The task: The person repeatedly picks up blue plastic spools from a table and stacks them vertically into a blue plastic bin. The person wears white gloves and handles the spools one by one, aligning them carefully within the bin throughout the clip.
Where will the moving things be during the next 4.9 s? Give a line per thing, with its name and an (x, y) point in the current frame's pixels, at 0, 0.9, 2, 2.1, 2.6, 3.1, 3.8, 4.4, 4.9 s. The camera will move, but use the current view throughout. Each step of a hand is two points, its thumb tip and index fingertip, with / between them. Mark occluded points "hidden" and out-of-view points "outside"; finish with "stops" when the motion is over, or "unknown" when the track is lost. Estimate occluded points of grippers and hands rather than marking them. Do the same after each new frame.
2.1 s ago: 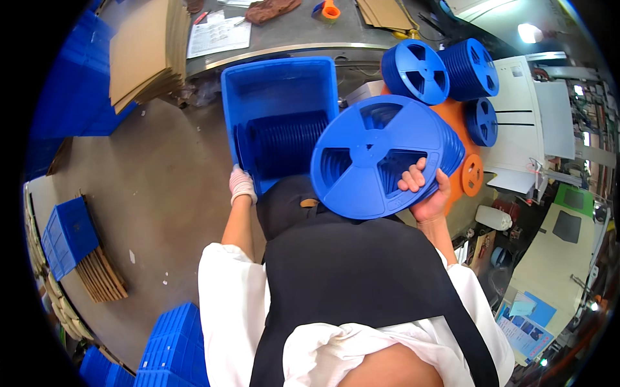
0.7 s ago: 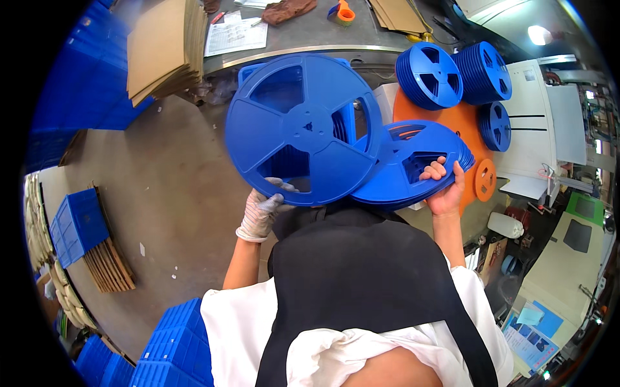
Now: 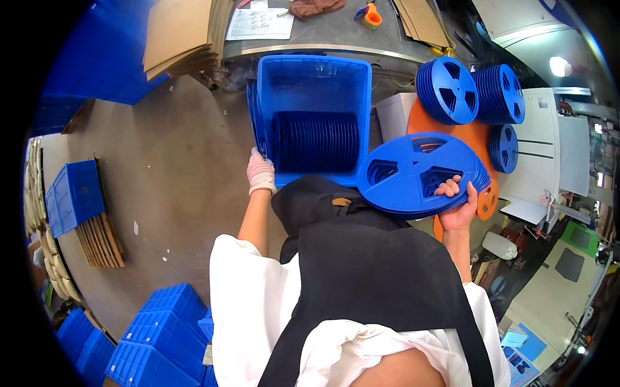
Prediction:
stack of blue plastic spools: (422, 174) (395, 159) (415, 165) (433, 157) (446, 172) (437, 172) (434, 177) (439, 177) (431, 146)
blue plastic spool: (418, 167) (388, 155) (355, 138) (321, 129) (332, 126) (330, 119) (272, 126) (276, 133) hidden
blue plastic spool: hidden hidden hidden hidden (438, 166) (431, 166) (428, 170) (434, 172) (429, 145)
left hand: (263, 159)/(257, 149) (288, 188)/(271, 168) (314, 214)/(316, 202) (302, 215)/(303, 205) (295, 208)/(292, 194) (291, 188)/(290, 176) (267, 159)/(267, 153) (277, 146)/(253, 132) (345, 182)/(364, 170)
right hand: (470, 183)/(459, 179) (452, 155)/(441, 155) (473, 133)/(457, 130) (481, 148)/(468, 147) (482, 171)/(468, 168) (483, 176)/(470, 172) (478, 185)/(467, 180) (486, 193)/(475, 185) (503, 205)/(488, 205)

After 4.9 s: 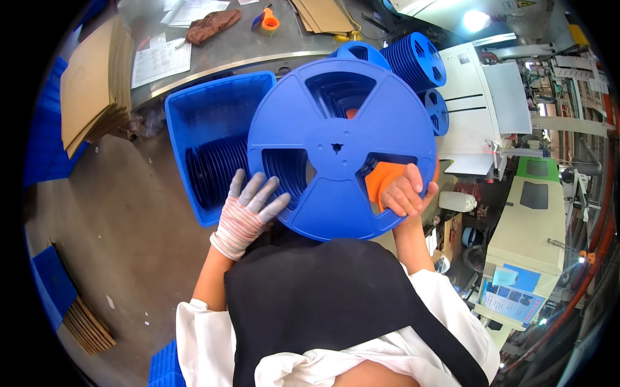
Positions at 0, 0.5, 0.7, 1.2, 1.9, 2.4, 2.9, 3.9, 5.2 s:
stack of blue plastic spools: (341, 148) (329, 165) (322, 169) (328, 177) (335, 166) (365, 177) (353, 179) (355, 170) (211, 164)
blue plastic spool: (338, 148) (320, 165) (315, 167) (321, 176) (330, 160) (275, 152) (239, 157) (179, 167) (183, 168)
blue plastic spool: hidden hidden hidden hidden hidden (354, 179) (344, 175) (349, 166) (207, 165)
left hand: (268, 210)/(281, 194) (293, 211)/(307, 174) (328, 186)/(347, 151) (321, 196)/(337, 166) (272, 215)/(284, 192) (253, 225)/(256, 213) (225, 223)/(223, 212) (187, 201)/(181, 197) (194, 208)/(188, 203)
right hand: (437, 184)/(421, 189) (420, 200)/(402, 211) (414, 215)/(394, 225) (411, 222)/(393, 230) (432, 182)/(418, 189) (401, 158)/(370, 152) (395, 170)/(382, 169) (387, 175)/(378, 173) (221, 155)/(221, 159)

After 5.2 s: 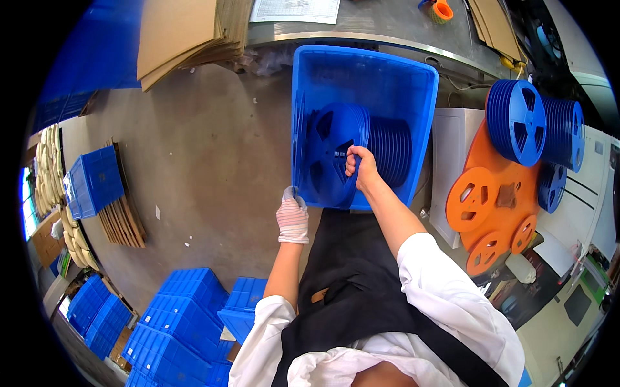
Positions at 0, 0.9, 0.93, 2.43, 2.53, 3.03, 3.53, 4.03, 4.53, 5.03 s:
stack of blue plastic spools: (337, 153) (414, 241) (414, 241) (423, 238) (422, 238) (418, 238) (439, 229) (450, 228) (451, 228) (454, 219)
blue plastic spool: (299, 143) (312, 113) (311, 113) hidden hidden hidden hidden hidden hidden hidden
blue plastic spool: (331, 152) (412, 230) (411, 230) (419, 224) (417, 225) (414, 228) (437, 232) (450, 260) (466, 271) (473, 275)
left hand: (298, 195)/(292, 186) (319, 140)/(307, 120) (320, 132)/(306, 114) (385, 189)/(383, 167) (378, 184)/(376, 161) (344, 178)/(334, 160) (307, 230)/(296, 215) (296, 225)/(289, 208) (304, 212)/(303, 189) (392, 240)/(394, 219)
right hand: (353, 148)/(350, 153) (431, 268)/(427, 264) (431, 269)/(427, 265) (439, 260)/(435, 258) (437, 261)/(433, 258) (431, 263)/(427, 255) (485, 260)/(466, 259) (507, 305)/(485, 304) (508, 331)/(493, 326) (517, 322)/(500, 317)

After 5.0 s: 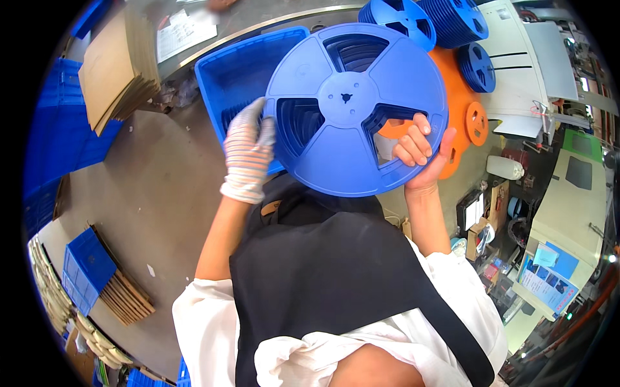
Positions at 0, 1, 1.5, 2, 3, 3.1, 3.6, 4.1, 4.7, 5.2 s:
stack of blue plastic spools: (354, 106) (378, 114) (417, 104) (394, 111) stops
blue plastic spool: (347, 100) (237, 107) (208, 148) (204, 175) (262, 208) (262, 207) (249, 193) (233, 189) (217, 173) (218, 149)
blue plastic spool: hidden hidden hidden hidden (295, 111) (295, 111) (317, 80) (266, 105) (256, 118) (257, 121)
left hand: (269, 117)/(262, 102) (217, 130)/(266, 113) (191, 171)/(220, 146) (195, 192)/(216, 173) (257, 221)/(273, 207) (257, 220)/(273, 206) (246, 204)/(260, 192) (236, 197)/(245, 190) (210, 193)/(228, 172) (223, 156)/(231, 150)
right hand: (457, 128)/(429, 132) (442, 111)/(418, 111) (379, 121)/(391, 118) (370, 140)/(381, 128) (295, 115)/(293, 110) (298, 114)/(296, 110) (354, 94)/(354, 90) (301, 99)/(303, 84) (276, 103)/(272, 99) (282, 108)/(279, 104)

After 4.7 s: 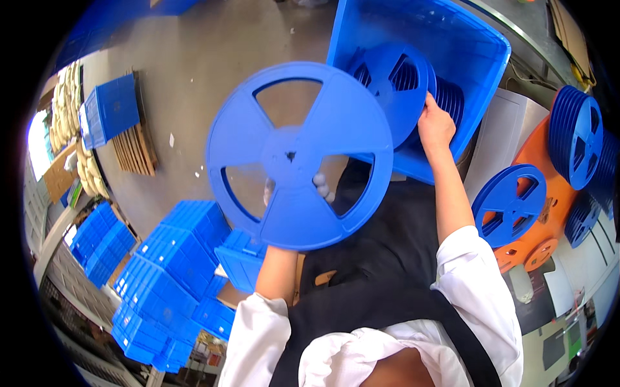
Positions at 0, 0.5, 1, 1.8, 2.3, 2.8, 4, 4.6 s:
blue plastic spool: (294, 156) (315, 116) (343, 73) hidden hidden hidden hidden hidden
blue plastic spool: (386, 97) (385, 99) (406, 116) (522, 154) (536, 199) (517, 235) (478, 166) (503, 146)
left hand: (268, 177)/(310, 163) (315, 135)/(331, 125) (320, 88)/(325, 93) (337, 155)/(338, 145) (390, 155)/(394, 97) (467, 274)/(503, 181) (443, 144)/(482, 178) (441, 144)/(448, 129)
right hand: (423, 101)/(422, 91) (424, 112)/(423, 102) (443, 165)/(443, 147) (524, 220)/(555, 208) (548, 284)/(573, 256) (557, 349)/(591, 284) (443, 273)/(467, 253) (503, 203)/(503, 198)

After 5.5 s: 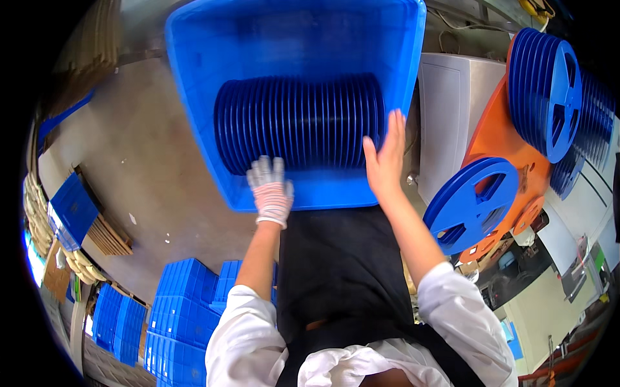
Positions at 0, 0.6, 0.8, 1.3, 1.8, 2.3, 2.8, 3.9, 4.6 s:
stack of blue plastic spools: (472, 205) (472, 205) (472, 205) (472, 205) (462, 194) (481, 238) (457, 311) (505, 334) (521, 301)
left hand: (288, 182)/(277, 158) (259, 148)/(234, 136) (262, 151)/(235, 136) (267, 238)/(256, 223) (257, 255)/(250, 240) (240, 262)/(234, 244) (190, 273)/(182, 249) outside outside
right hand: (367, 140)/(395, 113) (341, 130)/(362, 105) (343, 135)/(359, 111) (404, 250)/(438, 234) (410, 231)/(427, 220) (474, 293)/(478, 270) outside unknown

